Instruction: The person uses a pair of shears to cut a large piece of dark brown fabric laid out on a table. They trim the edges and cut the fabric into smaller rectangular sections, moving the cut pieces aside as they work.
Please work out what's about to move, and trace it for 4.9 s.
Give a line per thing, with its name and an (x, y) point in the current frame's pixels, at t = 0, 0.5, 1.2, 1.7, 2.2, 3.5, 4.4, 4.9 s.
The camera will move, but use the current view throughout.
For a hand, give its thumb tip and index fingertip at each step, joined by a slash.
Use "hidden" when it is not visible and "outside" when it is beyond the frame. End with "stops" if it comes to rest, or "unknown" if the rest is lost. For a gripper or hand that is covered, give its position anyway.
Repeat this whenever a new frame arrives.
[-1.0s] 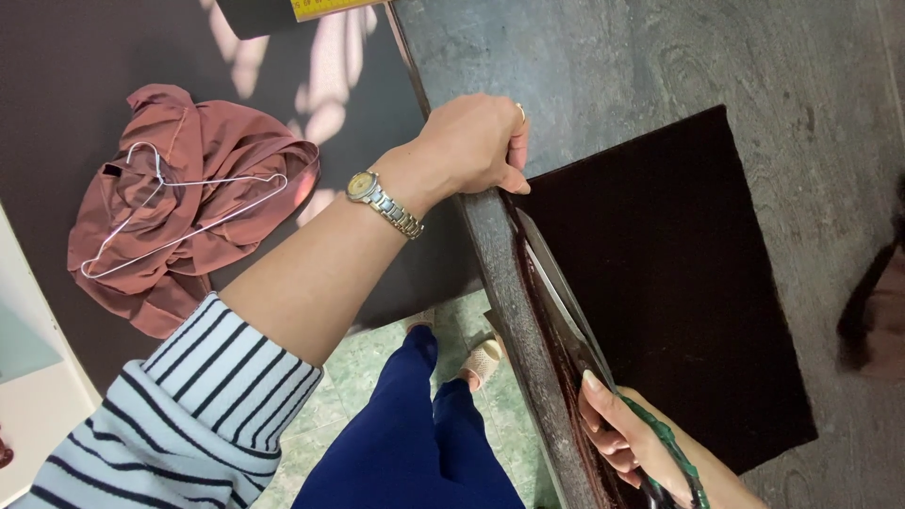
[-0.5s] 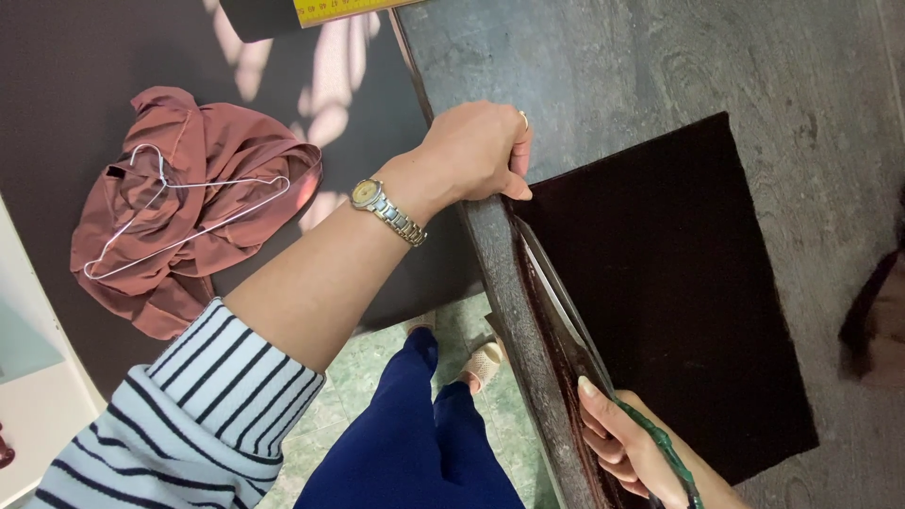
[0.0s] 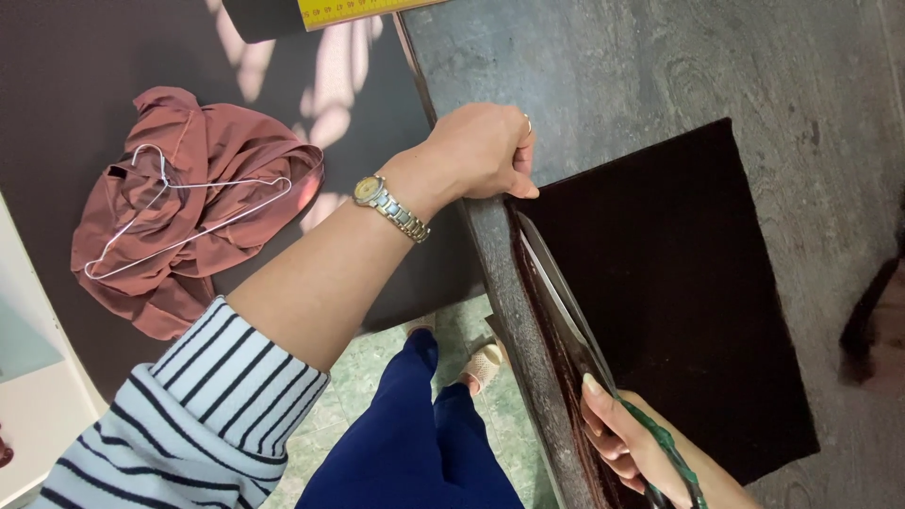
large shears with green handles: (590, 359) (581, 343) (580, 341) (626, 403) outside outside outside outside
thin dark brown fabric trimmings: (559, 359) (557, 355) (557, 354) (570, 381) (561, 387) outside hidden hidden
left hand: (527, 197)/(509, 180) (521, 196)/(510, 179) (520, 195)/(512, 175) (536, 213)/(521, 211) (538, 394)/(548, 373) outside outside (509, 298)/(504, 296)
right hand: (582, 377)/(607, 435) (572, 362)/(612, 421) (571, 356)/(615, 420) outside/(627, 429) outside outside outside outside

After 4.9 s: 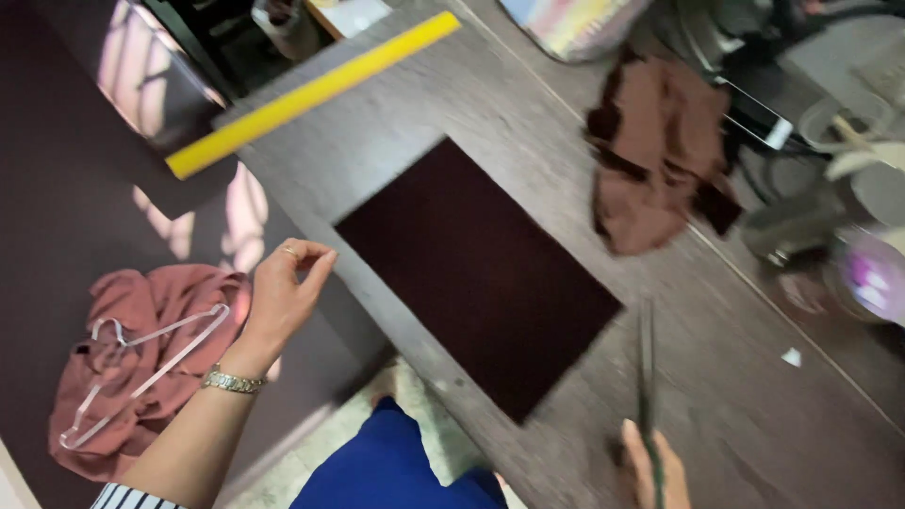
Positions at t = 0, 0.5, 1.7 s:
large shears with green handles: (646, 403) (649, 394) (626, 243)
left hand: (332, 256)/(332, 258) (311, 200)/(315, 206) (429, 201)/(431, 178)
right hand: (629, 425)/(630, 449) (630, 404)/(630, 429) (611, 263)/(633, 279)

